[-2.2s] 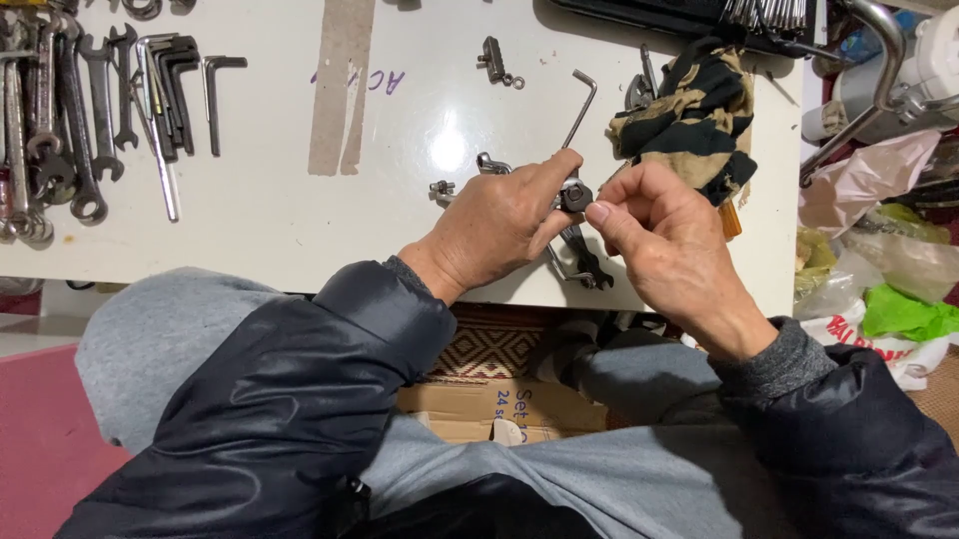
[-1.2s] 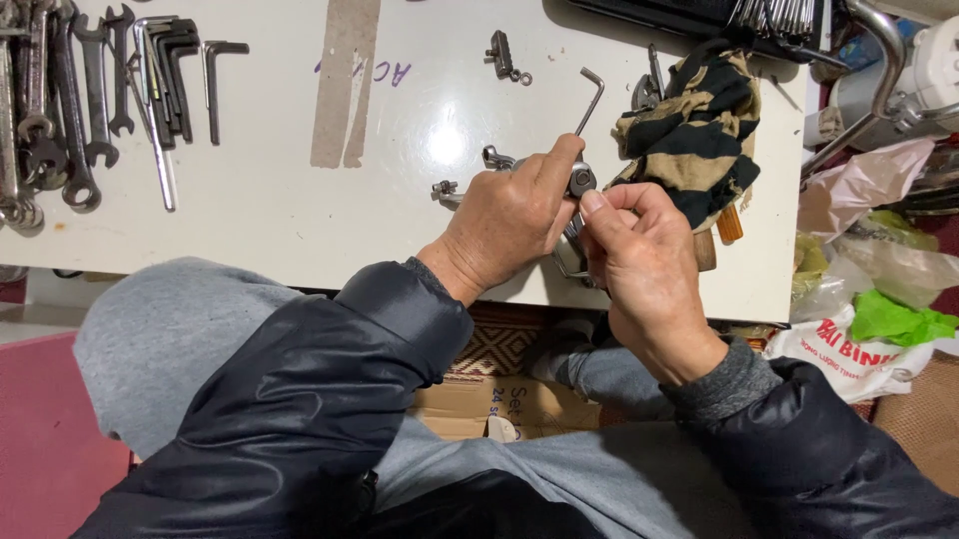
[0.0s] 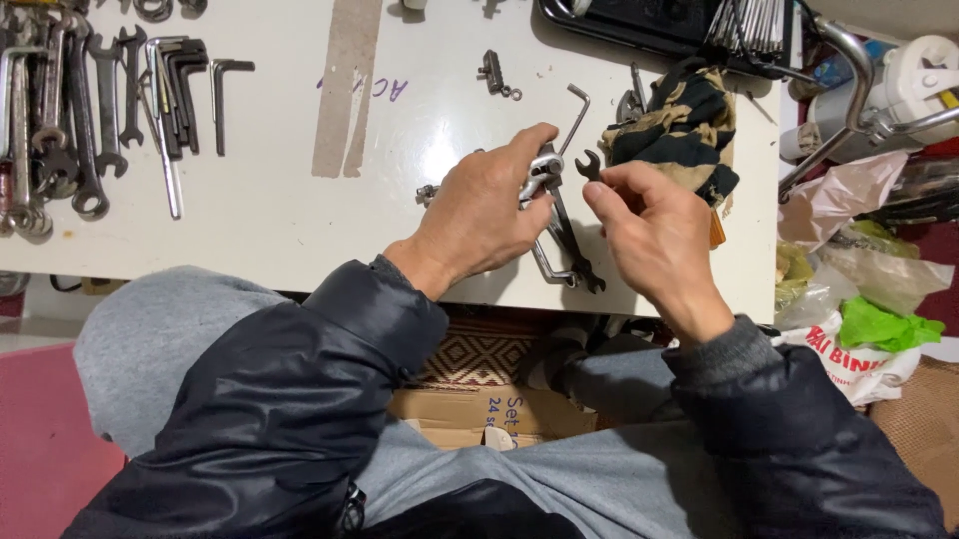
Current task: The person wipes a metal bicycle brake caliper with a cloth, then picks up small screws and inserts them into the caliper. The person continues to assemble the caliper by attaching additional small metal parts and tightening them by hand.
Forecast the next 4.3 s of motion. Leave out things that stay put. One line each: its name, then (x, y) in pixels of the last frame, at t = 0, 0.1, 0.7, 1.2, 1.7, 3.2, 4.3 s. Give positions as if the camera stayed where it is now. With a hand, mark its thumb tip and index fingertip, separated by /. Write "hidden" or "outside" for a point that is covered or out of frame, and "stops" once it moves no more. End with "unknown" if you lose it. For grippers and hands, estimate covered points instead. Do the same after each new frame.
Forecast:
silver bicycle brake caliper: (536, 174) (533, 165) (504, 123) (524, 96) hidden (553, 190) (540, 173)
black and tan cloth: (676, 135) (676, 135) (670, 144) (688, 150) (554, 165) (607, 140) (593, 181)
small dark open-end wrench: (596, 174) (595, 179) (603, 208) hidden hidden hidden hidden
left hand: (544, 199)/(553, 135) (537, 184)/(544, 123) (527, 76)/(532, 66) (542, 76)/(541, 45) (513, 169)/(562, 130) (582, 150)/(592, 113) (552, 146)/(568, 118)
right hand: (594, 179)/(593, 181) (592, 188)/(602, 178) (649, 176)/(691, 131) (815, 77)/(823, 76) (568, 112)/(561, 100) (614, 107)/(616, 80) (602, 123)/(597, 119)

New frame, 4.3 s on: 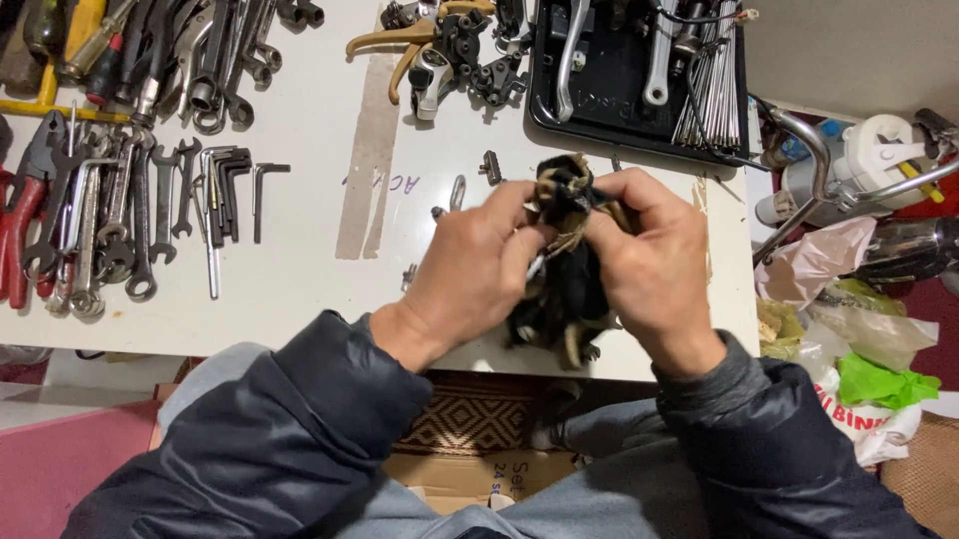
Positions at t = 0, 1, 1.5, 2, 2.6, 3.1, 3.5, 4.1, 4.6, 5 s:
silver bicycle brake caliper: (527, 247) (529, 225) (518, 284) (533, 230) (439, 217) (445, 212) (450, 211) (439, 208) (451, 220) (449, 211)
black and tan cloth: (566, 258) (559, 258) (552, 276) (590, 258) (563, 305) (579, 295) (570, 255) (583, 240) (557, 255) (559, 268)
left hand: (536, 226)/(549, 204) (525, 236)/(562, 222) (522, 257)/(555, 247) (535, 218)/(539, 183) (547, 233)/(564, 192) (560, 235)/(568, 194) (545, 225)/(566, 188) (552, 227)/(558, 185) (533, 247)/(531, 261) (534, 238)/(527, 255)
right hand: (576, 208)/(572, 204) (578, 226)/(580, 217) (562, 260)/(569, 258) (627, 202)/(623, 178) (572, 221)/(582, 220) (595, 212)/(591, 202) (586, 226)/(595, 210) (606, 194)/(604, 177) (571, 213)/(563, 217) (565, 225)/(569, 212)

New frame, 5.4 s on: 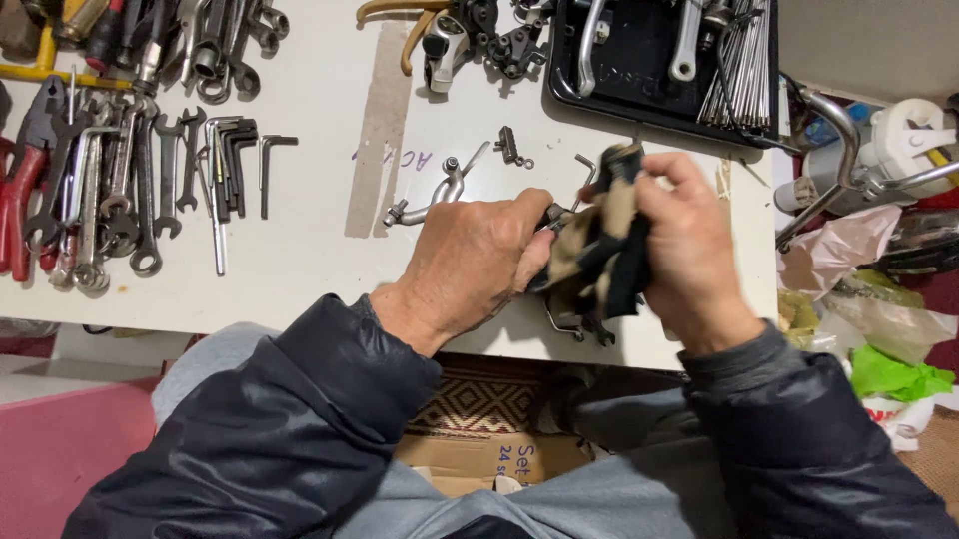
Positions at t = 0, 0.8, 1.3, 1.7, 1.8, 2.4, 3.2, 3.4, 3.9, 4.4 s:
silver bicycle brake caliper: (451, 189) (561, 235) (537, 267) (528, 260) (524, 262) (538, 263) (545, 252) (535, 247) (555, 257) (555, 257)
black and tan cloth: (602, 240) (642, 222) (590, 259) (585, 232) (583, 240) (594, 248) (602, 224) (581, 229) (608, 236) (589, 236)
left hand: (557, 230)/(537, 225) (576, 225)/(577, 203) (566, 212)/(579, 213) (569, 198)/(576, 214) (565, 197)/(576, 213) (572, 205)/(582, 212) (571, 195)/(570, 210) (550, 185)/(560, 200) (577, 209)/(576, 222) (565, 217)/(569, 217)
right hand: (623, 179)/(628, 155) (669, 179)/(668, 160) (595, 212)/(596, 201) (608, 209)/(602, 181) (578, 227)/(589, 182) (602, 209)/(600, 195) (610, 180)/(644, 170) (584, 223)/(586, 184) (613, 181)/(637, 174) (598, 183)/(602, 174)

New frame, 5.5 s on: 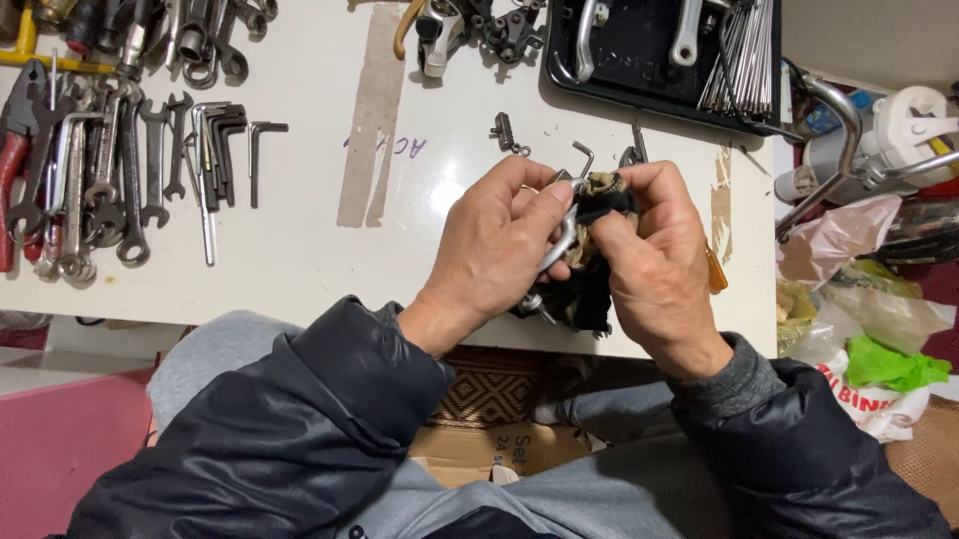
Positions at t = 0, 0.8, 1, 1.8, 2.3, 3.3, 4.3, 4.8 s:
silver bicycle brake caliper: (559, 243) (558, 244) (580, 214) (581, 222) (546, 211) (484, 194) (482, 194) (471, 210)
black and tan cloth: (596, 247) (603, 249) (616, 241) (606, 253) (586, 262) (720, 209) (691, 205) (691, 205)
left hand: (562, 186)/(568, 196) (572, 188)/(578, 196) (617, 254)/(598, 176) (578, 251)/(592, 154) (537, 150)/(501, 132) (511, 190)/(508, 162) (512, 204)/(494, 174) (509, 226)/(489, 206)
right hand: (599, 213)/(608, 190) (600, 217)/(604, 184) (619, 202)/(622, 176) (623, 209)/(612, 164) (612, 240)/(607, 206) (824, 148)/(838, 109) (574, 180)/(565, 168) (522, 144)/(533, 128)

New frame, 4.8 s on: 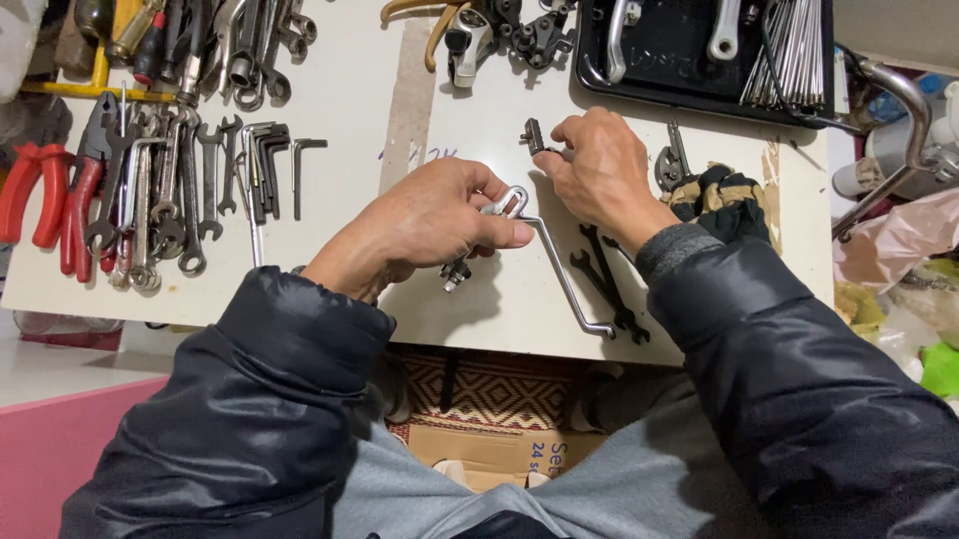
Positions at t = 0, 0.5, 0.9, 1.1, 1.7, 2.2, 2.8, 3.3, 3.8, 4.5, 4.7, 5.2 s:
silver bicycle brake caliper: (482, 232) (467, 208) (431, 196) (436, 196) (439, 234) stops
black and tan cloth: (722, 207) (722, 207) (722, 207) (722, 207) (722, 207) (712, 237) (731, 244) (660, 267) (664, 261) (669, 258) (626, 282) (652, 277)
small brake pad in metal holder: (533, 138) (523, 142) (535, 157) (557, 193) (622, 270) (631, 240) (642, 237) hidden hidden (642, 256) hidden hidden
left hand: (527, 243)/(509, 222) (495, 247)/(492, 206) (473, 253)/(478, 248) (470, 255)/(477, 248) (613, 254)/(613, 244) (615, 197)/(632, 225) (626, 198)/(620, 230) (622, 209)/(601, 231) (651, 229)/(635, 242) (639, 216)/(626, 233) (626, 217)/(612, 231) (642, 237)/(635, 246)
right hand: (546, 155)/(558, 138) (535, 148)/(544, 139) (552, 169)/(556, 168) (578, 201)/(580, 195) (614, 266)/(616, 261) (732, 252)/(755, 232) (771, 212)/(766, 204) (666, 251)/(633, 232) (664, 213)/(686, 204) (691, 215)/(700, 192) (642, 261)/(640, 241) (649, 242)/(668, 221)

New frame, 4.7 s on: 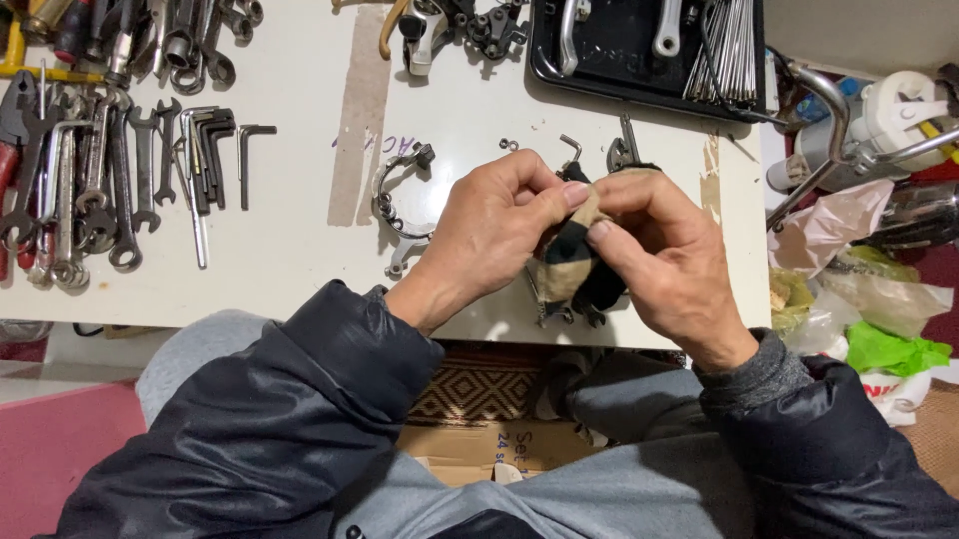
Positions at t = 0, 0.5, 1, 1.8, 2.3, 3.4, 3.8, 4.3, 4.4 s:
black and tan cloth: (577, 247) (600, 242) (599, 246) (599, 253) (597, 257) (601, 248) (598, 248) (612, 276) (601, 262)
left hand: (574, 185)/(563, 201) (589, 201)/(583, 212) (590, 195)/(580, 209) (576, 189)/(567, 167) (588, 194)/(586, 175) (585, 212)/(585, 192) (586, 217)/(591, 198) (585, 227)/(595, 211) (582, 228)/(586, 213)
right hand: (590, 225)/(587, 206) (595, 207)/(611, 187) (611, 188)/(604, 183) (590, 199)/(579, 192) (592, 211)/(596, 197) (600, 224)/(605, 216) (601, 229)/(612, 228) (609, 233)/(620, 227) (591, 237)/(608, 232)

